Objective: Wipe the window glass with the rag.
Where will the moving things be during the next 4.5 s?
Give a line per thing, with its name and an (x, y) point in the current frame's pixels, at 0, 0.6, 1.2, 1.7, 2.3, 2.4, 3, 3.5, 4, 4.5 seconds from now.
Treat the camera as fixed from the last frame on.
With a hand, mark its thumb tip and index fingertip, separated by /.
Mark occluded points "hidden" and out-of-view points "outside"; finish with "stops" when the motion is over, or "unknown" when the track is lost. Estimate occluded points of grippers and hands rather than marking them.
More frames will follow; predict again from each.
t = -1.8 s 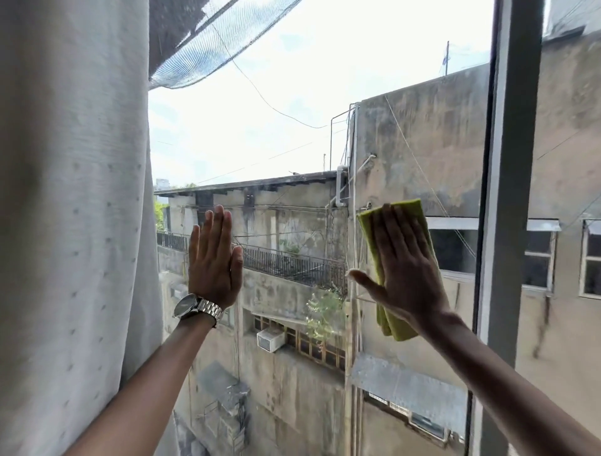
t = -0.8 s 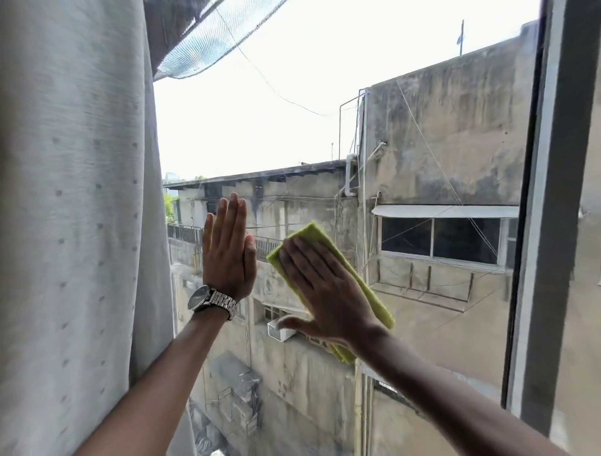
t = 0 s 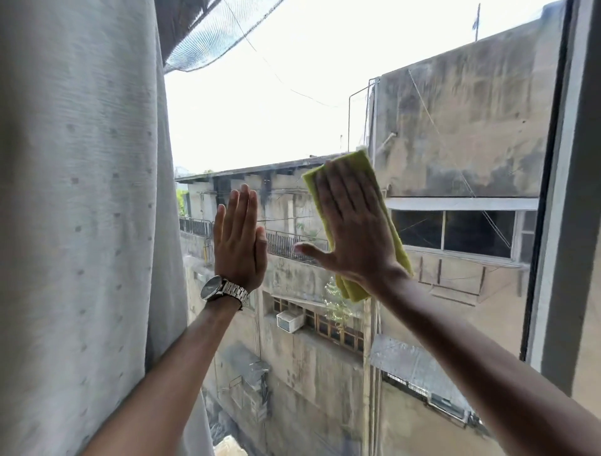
yellow-green rag: (357, 224) (437, 235) (337, 285) (402, 214) (359, 293) (388, 308) (328, 160) (372, 279) (370, 170) (305, 191)
left hand: (258, 226)/(249, 194) (257, 226)/(249, 193) (255, 227)/(243, 194) (257, 228)/(244, 195) (258, 228)/(244, 194) (258, 227)/(244, 193) (243, 223)/(220, 194) (232, 223)/(215, 196) (235, 224)/(216, 197) (246, 216)/(244, 210)
right hand: (293, 243)/(328, 173) (379, 232)/(415, 175) (283, 310)/(301, 240) (345, 217)/(381, 157) (308, 318)/(320, 248) (338, 330)/(347, 263) (274, 159)/(313, 101) (331, 301)/(332, 236) (315, 165)/(364, 107) (284, 159)/(287, 124)

